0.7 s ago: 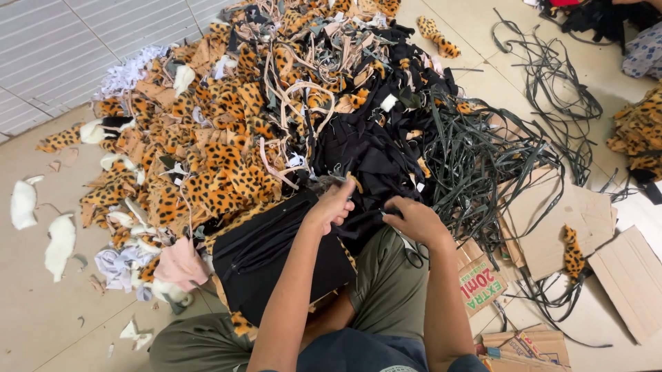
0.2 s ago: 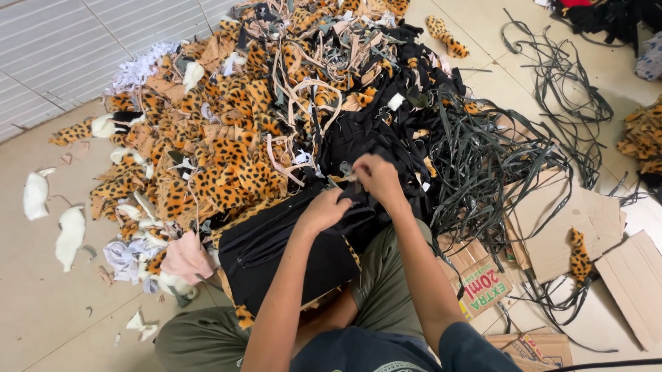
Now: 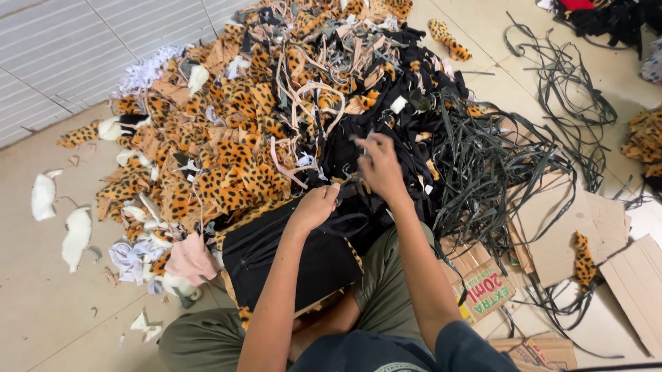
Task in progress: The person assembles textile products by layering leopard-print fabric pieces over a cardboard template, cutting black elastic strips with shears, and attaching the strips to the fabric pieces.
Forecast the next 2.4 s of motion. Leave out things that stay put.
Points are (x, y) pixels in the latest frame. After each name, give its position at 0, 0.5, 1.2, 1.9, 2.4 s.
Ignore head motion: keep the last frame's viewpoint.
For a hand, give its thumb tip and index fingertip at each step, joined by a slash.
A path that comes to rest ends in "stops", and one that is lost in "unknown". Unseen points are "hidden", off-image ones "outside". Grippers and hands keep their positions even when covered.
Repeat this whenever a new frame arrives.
black elastic strip: (339, 215) (341, 192) (362, 183) (261, 229) (274, 233)
left hand: (335, 184)/(335, 202) (353, 196)/(342, 174) (360, 172)/(364, 161) (236, 243)/(237, 236) (283, 249)/(268, 228)
right hand: (362, 158)/(358, 143) (355, 192)/(349, 187) (353, 207)/(361, 182) (286, 216)/(282, 213) (286, 247)/(275, 223)

